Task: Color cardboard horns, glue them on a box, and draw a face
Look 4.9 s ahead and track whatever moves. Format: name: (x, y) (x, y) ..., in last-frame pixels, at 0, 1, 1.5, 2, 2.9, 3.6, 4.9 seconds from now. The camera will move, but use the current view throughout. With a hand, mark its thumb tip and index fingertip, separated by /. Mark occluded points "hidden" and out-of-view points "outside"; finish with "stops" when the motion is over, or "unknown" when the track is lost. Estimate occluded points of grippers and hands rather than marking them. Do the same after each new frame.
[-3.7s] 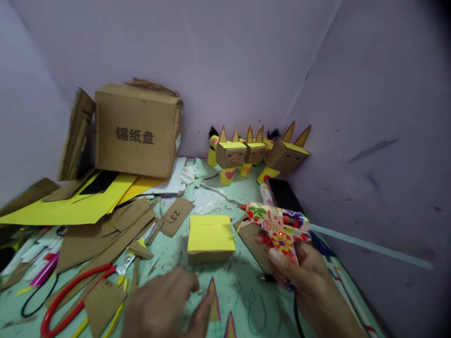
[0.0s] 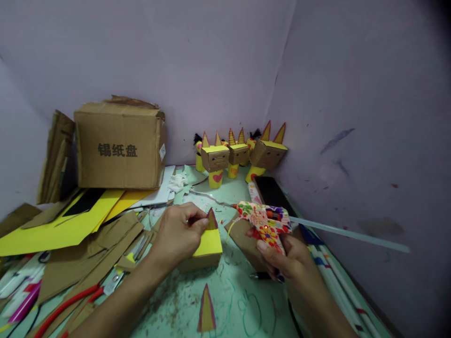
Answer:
left hand: (204, 220)/(207, 227) (203, 221)/(205, 231) (204, 219)/(207, 229) (203, 220)/(206, 231) (203, 220)/(206, 229) (206, 220)/(212, 225) (189, 213)/(190, 217)

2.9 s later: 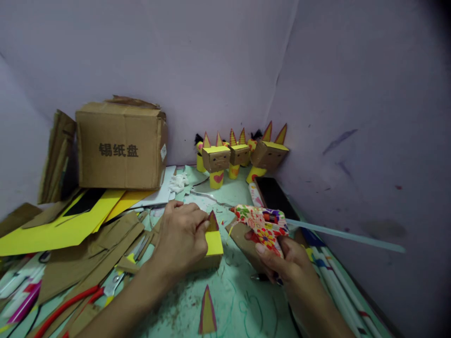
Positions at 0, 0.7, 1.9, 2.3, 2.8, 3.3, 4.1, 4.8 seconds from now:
left hand: (205, 221)/(207, 230) (207, 221)/(213, 226) (190, 214)/(191, 218) (211, 217)/(210, 214) (213, 221)/(215, 227) stops

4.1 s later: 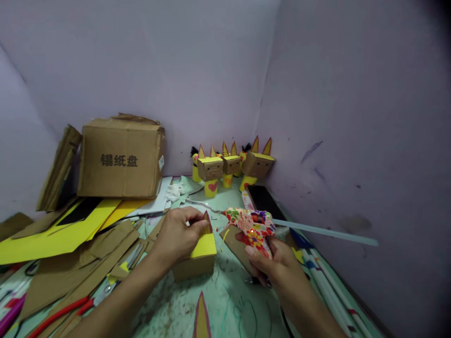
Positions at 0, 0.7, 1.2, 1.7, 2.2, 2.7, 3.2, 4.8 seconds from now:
left hand: (206, 222)/(207, 231) (206, 223)/(206, 231) (206, 223)/(206, 231) (205, 222)/(205, 231) (204, 221)/(203, 233) (204, 222)/(205, 232) (204, 221)/(204, 233) (193, 257)/(182, 279)

